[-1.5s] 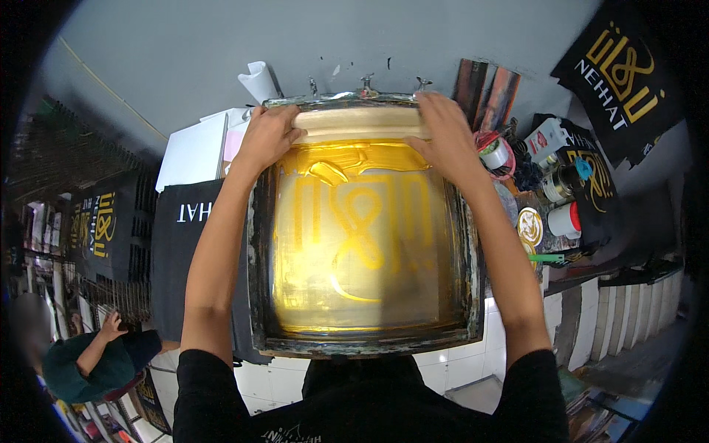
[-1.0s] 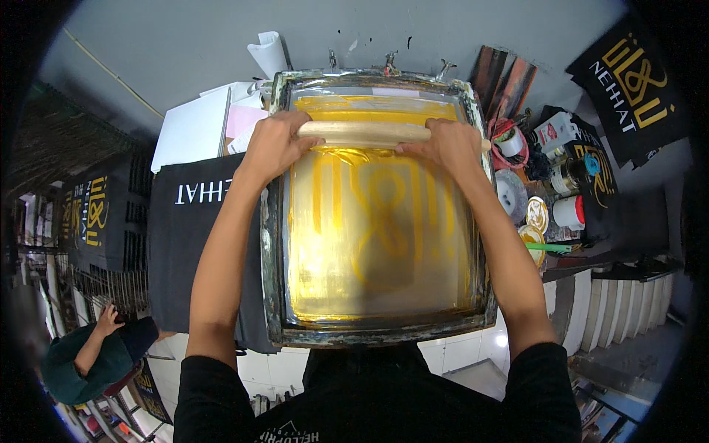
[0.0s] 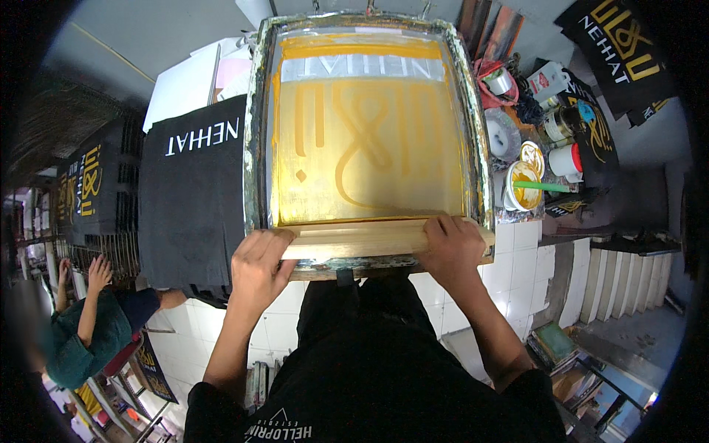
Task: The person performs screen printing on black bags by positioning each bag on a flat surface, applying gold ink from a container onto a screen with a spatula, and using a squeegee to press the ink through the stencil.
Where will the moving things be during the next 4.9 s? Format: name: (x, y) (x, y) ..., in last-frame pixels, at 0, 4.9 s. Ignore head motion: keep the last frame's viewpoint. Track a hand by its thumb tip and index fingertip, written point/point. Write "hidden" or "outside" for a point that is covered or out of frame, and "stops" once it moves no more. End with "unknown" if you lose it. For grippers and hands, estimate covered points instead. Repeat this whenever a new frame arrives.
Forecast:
black NEHHAT tote bag: (197, 194) (381, 147)
left hand: (292, 258)/(289, 232) (448, 84)/(415, 38)

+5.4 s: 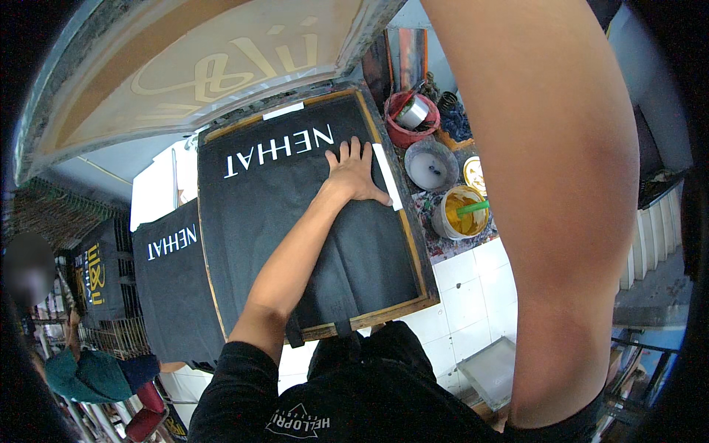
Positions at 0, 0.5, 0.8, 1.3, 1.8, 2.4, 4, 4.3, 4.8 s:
wooden squeegee: hidden hidden (195, 179) (305, 300) (269, 152) (261, 153) (206, 262) (123, 87) hidden
hinged screen printing frame: hidden hidden (263, 215) (300, 211) (302, 213) (293, 213) (221, 201) (182, 153) (163, 108)
black NEHHAT tote bag: (310, 221) (309, 222) (302, 309) (302, 309) (302, 309) (302, 309) (302, 309) (296, 223) (172, 294)
left hand: (388, 204)/(366, 144) (392, 200)/(367, 137) (209, 308)/(224, 276) (293, 338)/(302, 332) (290, 341)/(305, 330) (224, 174)/(214, 158) (169, 319)/(116, 307) (216, 255)/(207, 251) (126, 313)/(121, 315)

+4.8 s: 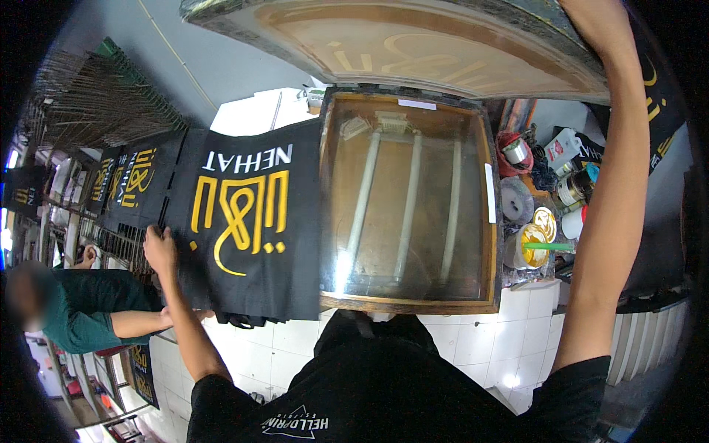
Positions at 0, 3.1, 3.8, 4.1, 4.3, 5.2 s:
wooden squeegee: hidden outside (397, 279) (396, 213) (398, 140) (393, 150)
hinged screen printing frame: (415, 44) (438, 42) (398, 194) stops
black NEHHAT tote bag: (244, 221) (151, 181) stops
left hand: (169, 224)/(160, 223) (468, 108)/(456, 96) (356, 304)/(362, 313) (358, 307)/(364, 310) (354, 309)/(363, 303) (349, 152)/(343, 140)
right hand: outside outside (431, 292)/(446, 278) (427, 226)/(440, 213) (417, 156)/(436, 139) (416, 165)/(442, 154)

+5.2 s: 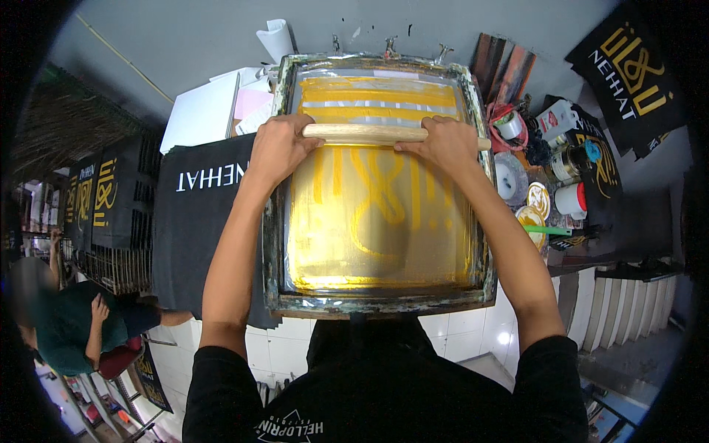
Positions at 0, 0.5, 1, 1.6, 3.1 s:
wooden squeegee: (371, 135) (371, 243) (378, 284) outside hidden
hinged screen printing frame: (379, 186) (379, 186) (379, 186) (375, 106) (389, 13)
black NEHHAT tote bag: hidden hidden hidden (396, 232) (88, 390)
black NEHHAT tote bag: (197, 230) (197, 230) (197, 230) (197, 230) (269, 227)
left hand: (319, 143)/(311, 128) (310, 253)/(306, 234) (309, 310)/(263, 264) (264, 218)/(260, 221) (329, 259)/(327, 231)
right hand: (399, 150)/(428, 135) (414, 252)/(435, 234) (428, 294)/(433, 283) (568, 93)/(604, 83) unknown

